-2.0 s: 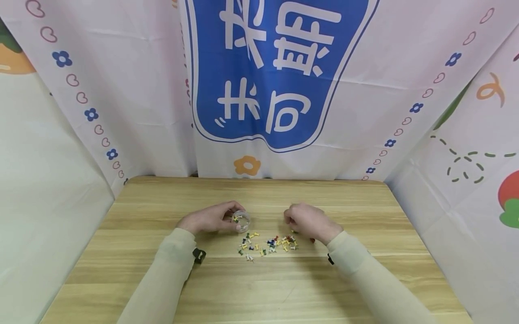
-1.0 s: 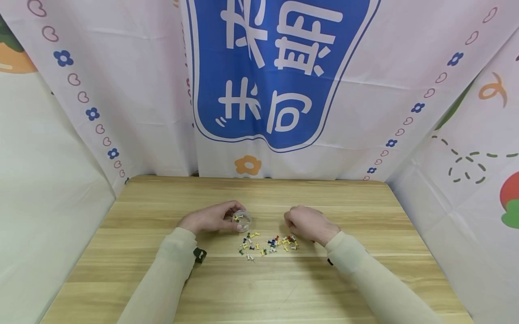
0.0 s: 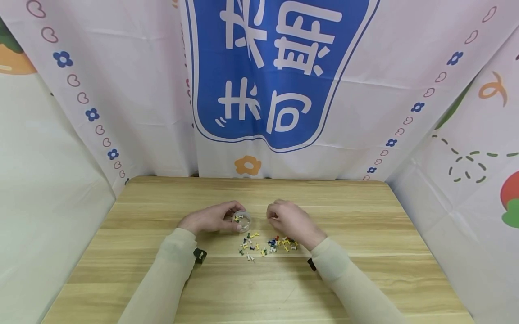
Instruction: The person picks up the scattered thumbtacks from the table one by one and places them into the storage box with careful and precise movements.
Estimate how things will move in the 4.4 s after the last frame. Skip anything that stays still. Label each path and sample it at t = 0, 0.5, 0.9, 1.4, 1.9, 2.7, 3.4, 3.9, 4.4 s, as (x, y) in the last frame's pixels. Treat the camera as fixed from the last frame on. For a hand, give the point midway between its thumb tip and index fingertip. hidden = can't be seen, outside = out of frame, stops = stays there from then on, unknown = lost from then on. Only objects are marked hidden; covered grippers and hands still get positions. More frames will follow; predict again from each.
white thumbtack: (270, 220) (258, 218) (247, 219) (246, 219) hidden hidden hidden hidden hidden
green thumbtack: (296, 232) (296, 232) (296, 232) (296, 232) (296, 232) (296, 232) (295, 231) (290, 228) (281, 225)
right hand: (262, 221) (250, 220) (241, 221) (241, 221) (259, 217) (281, 224) (292, 232) (285, 230) (276, 226)

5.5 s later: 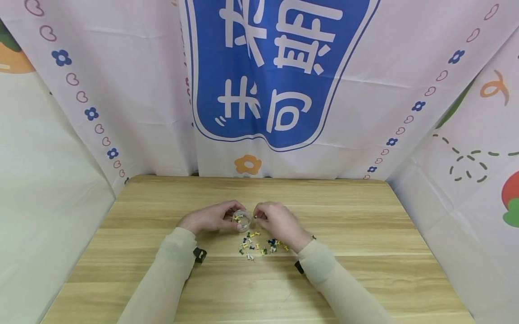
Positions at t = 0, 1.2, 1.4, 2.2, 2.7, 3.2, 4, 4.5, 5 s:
dark thumbtack: hidden (313, 237) (313, 237) (313, 237) (313, 237) (313, 237) (311, 236) (311, 236) (308, 225)
right hand: (248, 219) (248, 213) (255, 212) (286, 213) (299, 223) (305, 233) (307, 237) (307, 236) (304, 228)

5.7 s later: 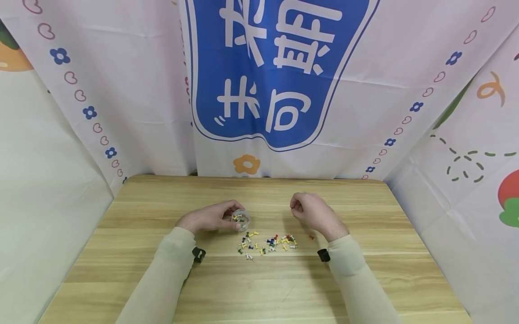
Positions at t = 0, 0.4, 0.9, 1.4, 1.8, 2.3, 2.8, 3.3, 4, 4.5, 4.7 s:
dark thumbtack: (294, 209) (281, 208) (263, 213) (247, 215) (244, 217) hidden hidden hidden hidden hidden hidden
right hand: (286, 210) (274, 209) (255, 215) (240, 216) (238, 218) (254, 212) (275, 213) (288, 218) (303, 232) stops

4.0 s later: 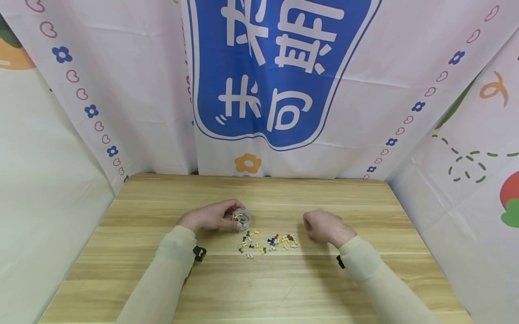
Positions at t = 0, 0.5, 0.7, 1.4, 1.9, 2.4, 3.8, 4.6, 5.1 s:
red thumbtack: (312, 235) (311, 234) (309, 231) (293, 220) (278, 215) (264, 211) (247, 217) stops
right hand: (304, 232) (306, 236) (305, 233) (289, 222) (271, 218) (257, 214) (242, 215) (274, 223) (284, 233)

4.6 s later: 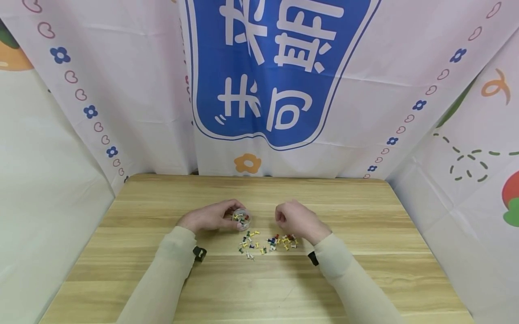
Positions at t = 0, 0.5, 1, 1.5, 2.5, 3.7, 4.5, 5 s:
red thumbtack: (290, 237) (290, 237) (288, 235) (288, 233) (269, 219) (248, 215) (245, 220) hidden
right hand: (274, 223) (284, 233) (286, 237) (285, 235) (264, 219) (242, 216) (256, 215) (275, 219)

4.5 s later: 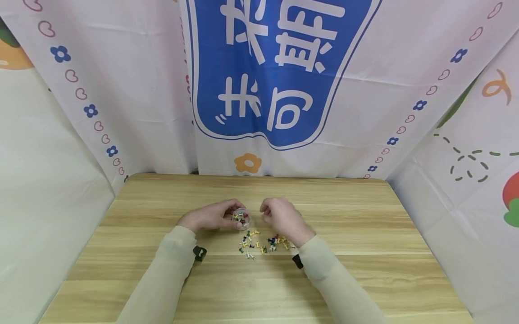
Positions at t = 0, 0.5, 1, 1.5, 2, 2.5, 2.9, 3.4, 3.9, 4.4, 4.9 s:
white thumbtack: hidden (293, 236) (293, 236) (293, 236) (290, 235) (279, 226) (266, 218) (256, 214) (248, 213) (246, 217) hidden
right hand: (256, 214) (275, 219) (288, 230) (290, 235) (289, 235) (275, 227) (262, 220) (251, 216) (244, 215) (244, 218) (263, 223)

